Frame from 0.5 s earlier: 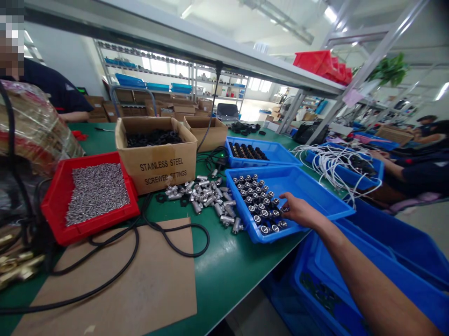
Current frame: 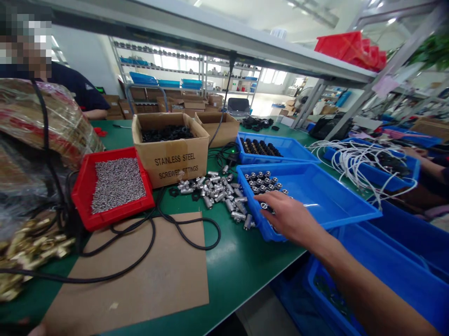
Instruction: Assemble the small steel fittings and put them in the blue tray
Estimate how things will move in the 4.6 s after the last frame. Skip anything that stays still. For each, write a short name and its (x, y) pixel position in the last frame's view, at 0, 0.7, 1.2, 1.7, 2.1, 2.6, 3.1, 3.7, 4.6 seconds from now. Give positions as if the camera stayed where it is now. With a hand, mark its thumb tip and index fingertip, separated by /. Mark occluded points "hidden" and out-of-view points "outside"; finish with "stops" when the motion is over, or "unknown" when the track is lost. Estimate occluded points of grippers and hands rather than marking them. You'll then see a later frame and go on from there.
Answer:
small steel fitting: hidden (207, 234) (160, 274) (155, 279) (154, 282) (147, 290) (144, 289) (141, 290) (139, 293)
black plastic cap: hidden hidden hidden hidden (179, 206) (136, 294) (136, 293) (134, 294) (132, 296)
right hand: (265, 209)/(256, 199) (208, 241)/(200, 229) (161, 288)/(148, 269) (157, 303)/(145, 279) (155, 299)/(141, 280) (151, 304)/(137, 259) (150, 306)/(135, 258) (108, 193)/(113, 187) (141, 280)/(143, 280)

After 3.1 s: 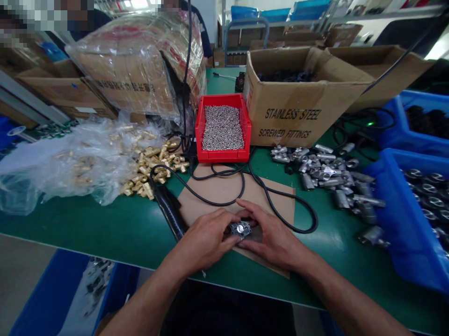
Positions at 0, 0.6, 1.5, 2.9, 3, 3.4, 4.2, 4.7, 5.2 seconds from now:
right hand: (243, 246)/(237, 202) (216, 135)/(218, 131) (244, 223)/(243, 223) (218, 135)/(220, 131) (217, 135)/(220, 130) (222, 130)/(221, 131) (238, 228)/(239, 228) (234, 199)/(233, 195) (220, 133)/(218, 136)

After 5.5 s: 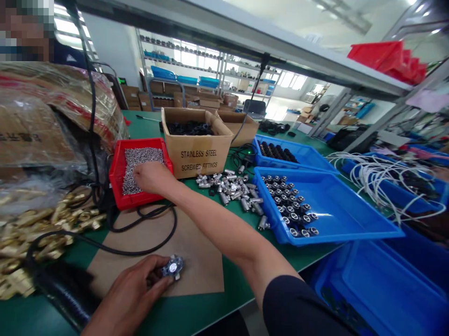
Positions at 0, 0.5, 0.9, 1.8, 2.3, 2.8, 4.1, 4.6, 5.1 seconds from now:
black electric screwdriver: (70, 299) (70, 299) (70, 299) (70, 299) (83, 305) (47, 270) (81, 275) (94, 266) (90, 258)
small steel fitting: (173, 267) (170, 268) (160, 273) (168, 268) (170, 267) (172, 265) (175, 264) stops
left hand: (172, 271)/(174, 267) (168, 276)/(168, 271) (167, 279)/(165, 276) (165, 279)/(169, 266) (90, 280)/(36, 279) (104, 267)/(90, 232) (148, 251)/(136, 233) (156, 244)/(147, 230) (148, 240)/(133, 225)
right hand: (140, 176)/(142, 179) (170, 255)/(163, 257) (163, 276)/(160, 278) (165, 284)/(160, 263) (169, 281)/(165, 266) (171, 281)/(166, 264) stops

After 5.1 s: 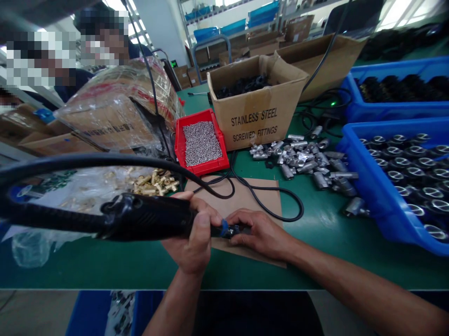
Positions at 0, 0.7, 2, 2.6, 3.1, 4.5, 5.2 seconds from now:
black electric screwdriver: (161, 217) (205, 236) (210, 237) (209, 237) (208, 237) (206, 238) (204, 238)
small steel fitting: (234, 231) (225, 234) (228, 235) (227, 235) (228, 233) (224, 235) (224, 232)
left hand: (204, 209)/(189, 194) (220, 231)/(216, 228) (226, 233)/(221, 225) (225, 235)/(220, 225) (226, 236)/(219, 226) (224, 236)/(219, 226) (221, 234)/(217, 224)
right hand: (231, 242)/(225, 228) (225, 235)/(225, 239) (231, 231)/(231, 234) (230, 226)/(231, 232) (231, 227)/(232, 227) (229, 233)/(236, 221) (227, 244)/(223, 228)

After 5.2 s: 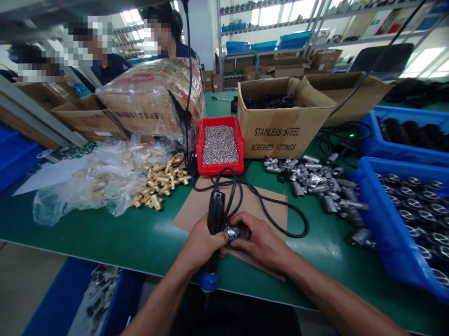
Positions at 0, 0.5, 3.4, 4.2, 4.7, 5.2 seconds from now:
black electric screwdriver: (214, 233) (152, 208) hidden (182, 228) (181, 223) (181, 223)
small steel fitting: (232, 232) (230, 233) hidden hidden outside outside
small steel fitting: hidden hidden hidden (282, 163) (249, 221) (252, 223)
left hand: (230, 233)/(226, 223) (189, 208)/(175, 189) unknown
right hand: (233, 245)/(231, 228) (225, 249)/(224, 229) (425, 215)/(424, 202) (283, 171)/(282, 165) (249, 220)/(242, 215) unknown

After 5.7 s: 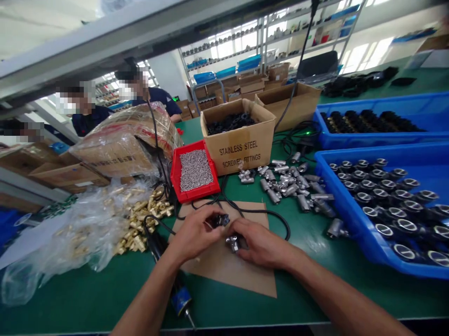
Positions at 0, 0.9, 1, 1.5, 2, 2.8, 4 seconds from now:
small steel fitting: (233, 244) (233, 249) (230, 251) (226, 249) stops
black plastic cap: (218, 220) (226, 249) (225, 252) (221, 249) stops
left hand: (224, 225)/(228, 214) (227, 259)/(232, 243) (227, 259)/(233, 244) (224, 261)/(224, 240) (224, 256)/(225, 246) (223, 257)/(223, 247) (223, 257)/(222, 250)
right hand: (241, 252)/(229, 239) (231, 262)/(223, 246) (228, 263)/(222, 245) (225, 266)/(219, 240) (226, 266)/(221, 244) (202, 201)/(199, 195) (221, 224)/(218, 224)

